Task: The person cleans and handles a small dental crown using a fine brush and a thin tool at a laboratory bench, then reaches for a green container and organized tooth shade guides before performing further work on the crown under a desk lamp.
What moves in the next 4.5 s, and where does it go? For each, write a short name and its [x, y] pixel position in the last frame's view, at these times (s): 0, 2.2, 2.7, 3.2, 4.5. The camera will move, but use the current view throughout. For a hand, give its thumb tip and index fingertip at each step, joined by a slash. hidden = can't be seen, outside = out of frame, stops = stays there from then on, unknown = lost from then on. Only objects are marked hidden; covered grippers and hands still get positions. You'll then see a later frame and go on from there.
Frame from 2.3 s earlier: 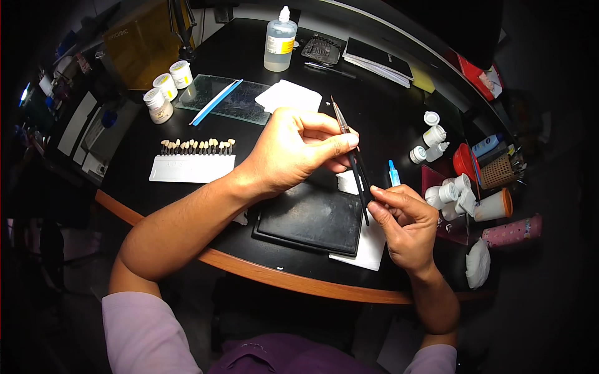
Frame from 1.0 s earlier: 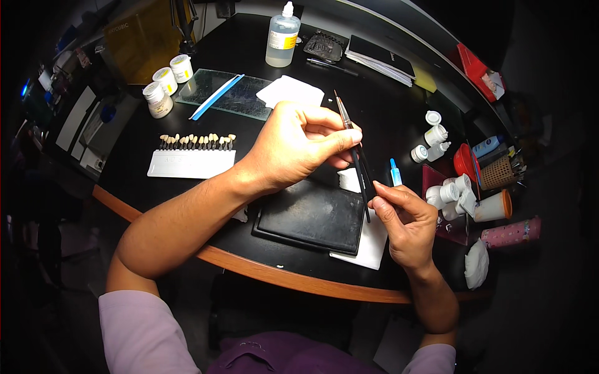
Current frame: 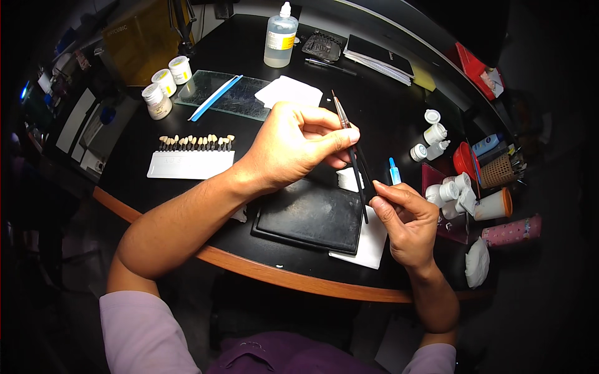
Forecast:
long black brush with silver ferrule: hidden hidden [352, 156] [350, 159] [326, 157]
thin black brush with copper ferrule: [360, 153] [362, 155] [365, 150] [367, 150] [372, 149]
right hand: [374, 201]/[372, 181] [370, 202]/[374, 182] [373, 199]/[378, 180] [376, 197]/[381, 180] [382, 190]/[388, 173]

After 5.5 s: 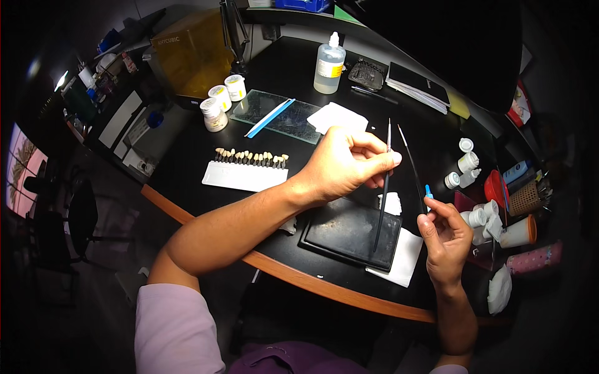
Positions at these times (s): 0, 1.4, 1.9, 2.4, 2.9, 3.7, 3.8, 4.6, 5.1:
long black brush with silver ferrule: [386, 187] [362, 215] [362, 216] [361, 215] [336, 218] [325, 199] [324, 197] [298, 192] [284, 204]
thin black brush with copper ferrule: [415, 171] [383, 224] [384, 222] [380, 220] [378, 218] [386, 221] [387, 221] [378, 222] [370, 221]
left hand: [400, 156]/[394, 162] [374, 196]/[362, 191] [368, 199]/[359, 193] [373, 199]/[359, 194] [384, 155]/[362, 168] [364, 138]/[361, 134] [372, 134]/[366, 133] [323, 137]/[302, 142] [297, 176]/[282, 170]
right hand: [420, 216]/[425, 196] [386, 242]/[389, 239] [386, 241]/[390, 237] [386, 240]/[387, 236] [395, 232]/[399, 234] [429, 190]/[429, 197] [428, 194]/[428, 199] [401, 221]/[406, 220] [385, 233]/[389, 234]

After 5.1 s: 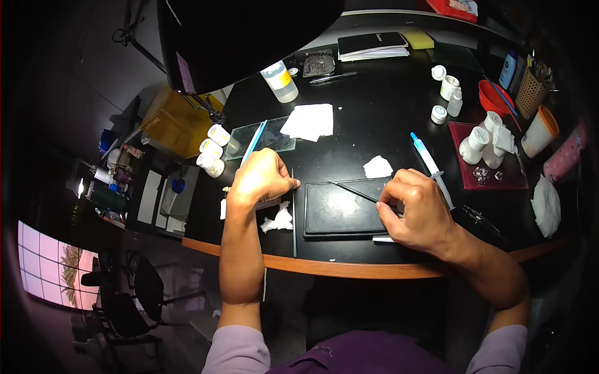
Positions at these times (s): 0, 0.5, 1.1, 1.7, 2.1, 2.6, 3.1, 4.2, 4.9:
long black brush with silver ferrule: [294, 211] [299, 186] [321, 185] [355, 188] stops
thin black brush with copper ferrule: [365, 196] [365, 167] [366, 164] [360, 163] [358, 180] stops
left hand: [295, 184]/[280, 185] [301, 155]/[297, 161] [317, 141]/[317, 148] [344, 162]/[344, 153] [344, 164]/[340, 154] [348, 167]/[343, 159] [345, 164]/[348, 155] [345, 165]/[347, 157] [343, 162]/[342, 153]
right hand: [383, 202]/[390, 200] [391, 178]/[396, 179] [384, 179]/[392, 176] [369, 201]/[371, 191] [370, 203]/[371, 197] [372, 209]/[374, 203] [375, 207]/[377, 202] [373, 210]/[376, 203] [375, 208]/[371, 200]

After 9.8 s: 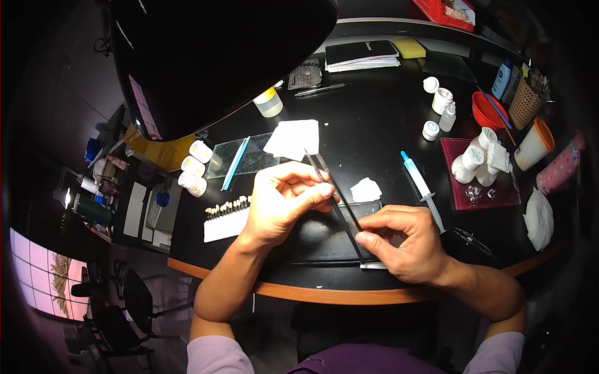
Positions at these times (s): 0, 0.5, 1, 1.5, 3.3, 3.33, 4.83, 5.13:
long black brush with silver ferrule: [337, 207] [336, 206] [338, 208] [339, 209] [324, 206] [322, 203] [311, 187] [306, 186]
thin black brush with copper ferrule: [344, 202] [342, 202] [342, 203] hidden [326, 201] [325, 200] [324, 187] [322, 187]
left hand: [325, 188]/[323, 176] [325, 187]/[323, 174] [327, 188]/[325, 174] [328, 190]/[327, 176] [316, 185]/[312, 176] [313, 184]/[308, 176] [291, 162]/[291, 154] [287, 160]/[286, 152]

